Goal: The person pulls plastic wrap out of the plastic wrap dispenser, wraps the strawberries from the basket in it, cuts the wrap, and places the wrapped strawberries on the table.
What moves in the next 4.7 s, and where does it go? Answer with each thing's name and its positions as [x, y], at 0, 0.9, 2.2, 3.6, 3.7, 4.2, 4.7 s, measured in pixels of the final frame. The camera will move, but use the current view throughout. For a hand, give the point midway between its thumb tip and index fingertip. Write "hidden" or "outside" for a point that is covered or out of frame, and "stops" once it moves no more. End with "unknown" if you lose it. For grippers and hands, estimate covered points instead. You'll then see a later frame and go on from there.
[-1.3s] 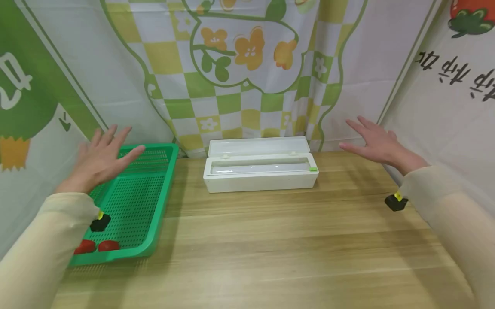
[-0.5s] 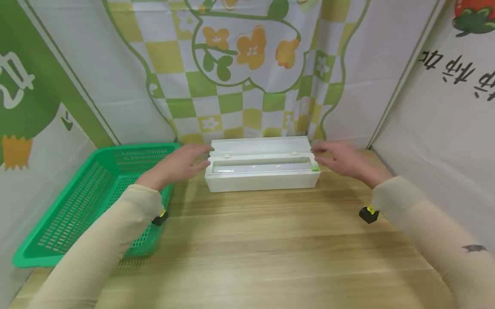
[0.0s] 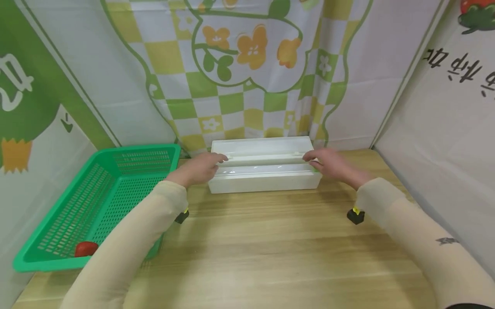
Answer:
clear plastic wrap sheet: [265, 170] [265, 170] [265, 169] [264, 163] [264, 163] [263, 157] [263, 152]
left hand: [217, 163] [220, 165] [217, 170] [210, 160] [209, 159] [206, 150] [200, 135]
right hand: [299, 162] [294, 163] [294, 164] [297, 152] [298, 151] [300, 142] [303, 132]

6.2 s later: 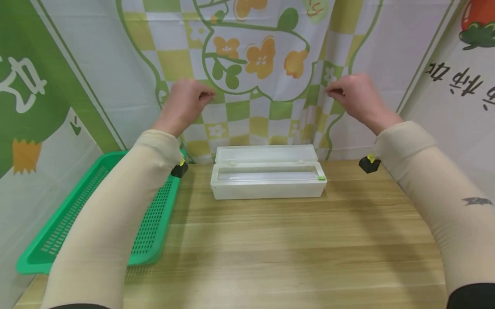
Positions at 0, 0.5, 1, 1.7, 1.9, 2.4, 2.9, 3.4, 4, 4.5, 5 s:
clear plastic wrap sheet: [269, 135] [270, 129] [270, 120] [272, 123] [273, 126] [275, 133] [278, 150] [280, 175] [277, 201] [277, 217] [273, 225]
left hand: [209, 99] [206, 83] [204, 68] [199, 76] [198, 83] [193, 100] [190, 131] [189, 176] [192, 232] [199, 260] [203, 276]
right hand: [318, 95] [323, 78] [329, 64] [338, 65] [344, 70] [357, 94] [367, 130] [375, 178] [374, 227] [352, 245] [339, 258]

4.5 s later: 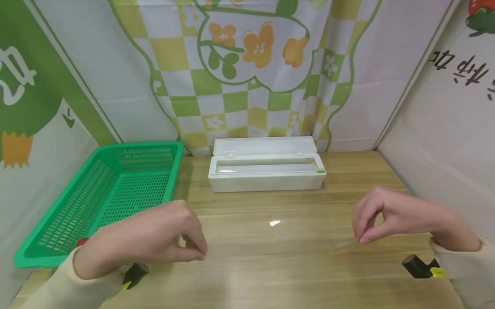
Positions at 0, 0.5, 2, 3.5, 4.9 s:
clear plastic wrap sheet: [275, 212] [271, 220] [271, 229] stops
left hand: [196, 256] [200, 271] [209, 284] [203, 287] [186, 243]
right hand: [351, 239] [338, 252] [327, 271] [324, 283] [325, 285]

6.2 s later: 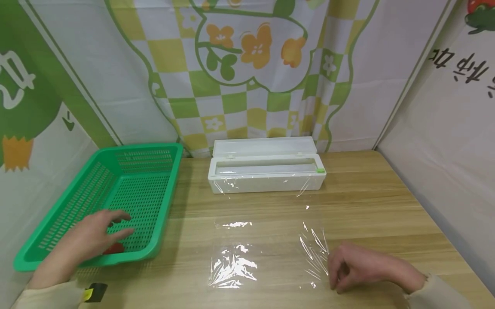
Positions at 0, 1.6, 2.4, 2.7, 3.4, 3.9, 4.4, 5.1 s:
red strawberry: [114, 248] hidden [121, 226] [125, 214] [163, 194] [203, 201] [241, 217] [262, 240]

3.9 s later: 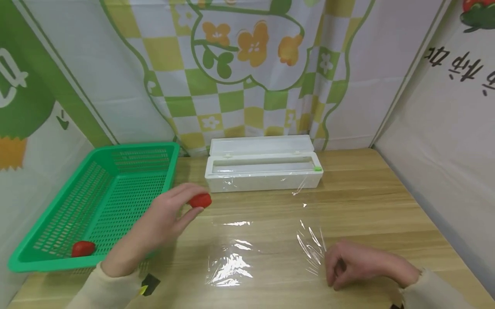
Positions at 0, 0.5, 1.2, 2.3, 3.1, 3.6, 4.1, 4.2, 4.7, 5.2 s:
red strawberry: [200, 201] [238, 216] [260, 239] [265, 250] [268, 251] stops
left hand: [201, 201] [238, 216] [259, 238] [266, 250] [269, 252] [267, 252] [269, 251] [269, 250] [268, 246] [266, 250]
right hand: [324, 284] [323, 283] [323, 283] [324, 283] [326, 281] [300, 280] [279, 286] [279, 287] [278, 286] [276, 277]

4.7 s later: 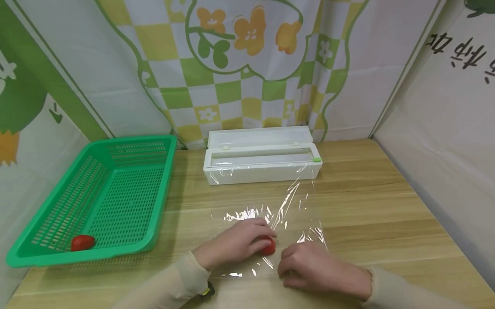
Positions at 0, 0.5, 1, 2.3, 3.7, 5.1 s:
clear plastic wrap sheet: [267, 221] [266, 219] [265, 213] [265, 211] stops
left hand: [267, 238] [266, 242] [266, 240] [263, 239] [262, 241] [256, 231]
right hand: [277, 277] [275, 268] [273, 244] [277, 242] [310, 226] [259, 237]

